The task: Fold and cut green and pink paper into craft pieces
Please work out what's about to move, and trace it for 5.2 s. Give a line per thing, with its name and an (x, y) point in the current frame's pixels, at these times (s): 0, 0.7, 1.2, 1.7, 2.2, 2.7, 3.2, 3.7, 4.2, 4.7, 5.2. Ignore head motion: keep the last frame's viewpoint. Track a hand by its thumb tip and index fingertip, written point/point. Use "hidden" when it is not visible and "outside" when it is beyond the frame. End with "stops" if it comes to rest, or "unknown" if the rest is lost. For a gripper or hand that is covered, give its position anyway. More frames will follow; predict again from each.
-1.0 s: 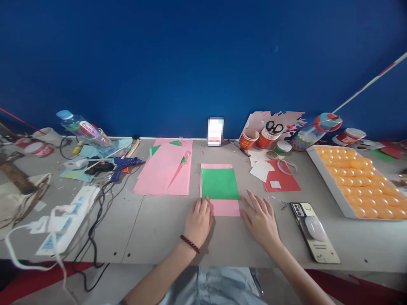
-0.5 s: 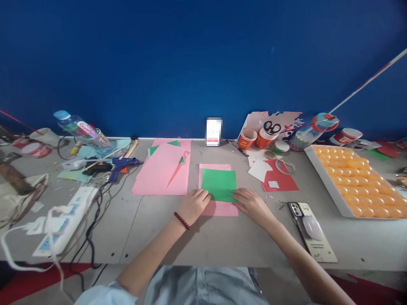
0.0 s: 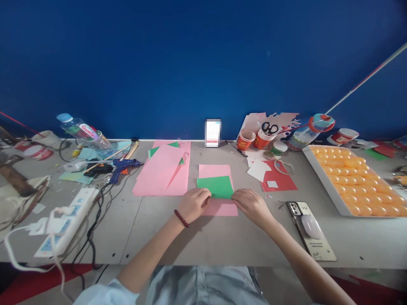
green paper sheet: (216, 187) (219, 216) (218, 213) (211, 212) (212, 219) (216, 178) (211, 181) stops
left hand: (207, 197)/(211, 200) (212, 199)/(214, 195) (207, 195)/(211, 196) (208, 189)/(215, 192) (229, 203)/(233, 200) (213, 190)/(216, 192) (207, 195)/(210, 195) (209, 194)/(210, 195) (207, 192)/(208, 194) (206, 198)/(208, 199) (205, 199)/(206, 203)
right hand: (236, 200)/(231, 200) (232, 197)/(229, 198) (236, 195)/(231, 196) (234, 205)/(230, 201) (233, 198)/(223, 189) (235, 181)/(234, 179) (224, 193)/(221, 195) (225, 190)/(222, 193) (228, 188)/(227, 188) (230, 192)/(227, 194) (230, 193)/(230, 195)

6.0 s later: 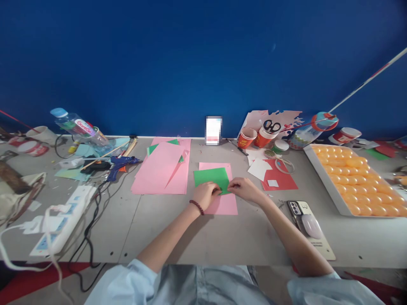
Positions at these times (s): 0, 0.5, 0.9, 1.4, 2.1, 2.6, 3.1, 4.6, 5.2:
left hand: (221, 191)/(221, 192) (221, 190)/(220, 192) (220, 191)/(220, 192) (222, 192)/(227, 193) (224, 195)/(227, 195) (223, 195)/(225, 195) (223, 195)/(225, 195) (227, 196)/(227, 194) (227, 196)/(225, 197)
right hand: (230, 188)/(229, 191) (232, 188)/(232, 191) (232, 188)/(233, 191) (233, 188)/(232, 191) (239, 199)/(231, 193) (237, 203)/(230, 194) (237, 203)/(230, 195) (233, 196)/(229, 192) (233, 195)/(233, 197)

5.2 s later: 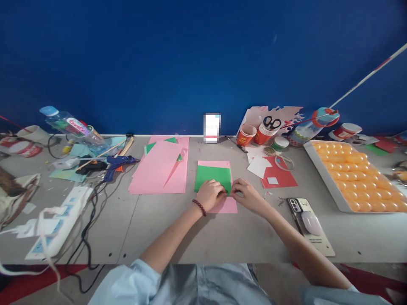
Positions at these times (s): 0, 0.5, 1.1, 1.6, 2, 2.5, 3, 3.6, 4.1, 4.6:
right hand: (232, 194)/(232, 196) (232, 193)/(233, 195) (240, 190)/(238, 191) (234, 204)/(227, 197) stops

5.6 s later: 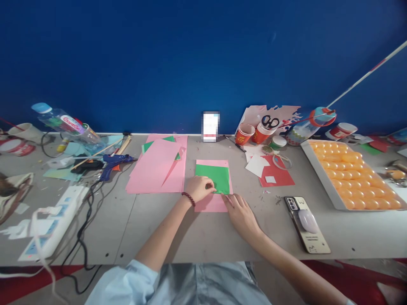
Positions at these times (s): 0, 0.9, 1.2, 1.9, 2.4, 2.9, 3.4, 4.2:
right hand: (232, 206)/(222, 196) (233, 207)/(220, 197) (231, 206)/(219, 196) (228, 205)/(217, 195) (228, 205)/(220, 194) (228, 196)/(222, 189) (223, 191)/(222, 193) (225, 191)/(226, 193)

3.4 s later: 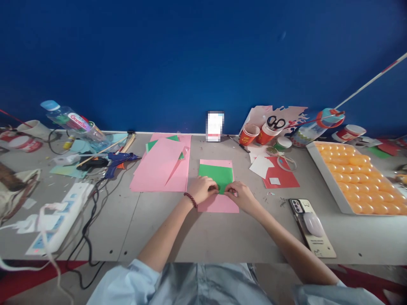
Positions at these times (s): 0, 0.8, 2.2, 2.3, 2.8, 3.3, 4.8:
right hand: (227, 191)/(225, 193) (229, 191)/(230, 193) (228, 192)/(229, 194) (227, 192)/(229, 193) (226, 192)/(229, 194) (227, 193)/(229, 195) (227, 201)/(218, 196)

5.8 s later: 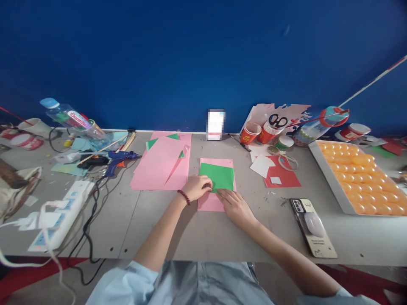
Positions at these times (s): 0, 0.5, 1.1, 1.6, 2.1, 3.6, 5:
green paper sheet: (216, 178) (217, 178) (216, 177) (217, 177) (216, 178) (216, 178) (224, 210)
left hand: (212, 189)/(211, 190) (212, 189)/(210, 189) (207, 189)/(208, 189) (205, 188)/(206, 191) (204, 188)/(204, 188) (195, 187)/(199, 186) (209, 197)/(207, 203)
right hand: (226, 201)/(216, 194) (224, 202)/(214, 194) (219, 203)/(211, 193) (220, 203)/(211, 193) (216, 204)/(207, 193) (216, 195)/(211, 191) (234, 200)/(231, 202)

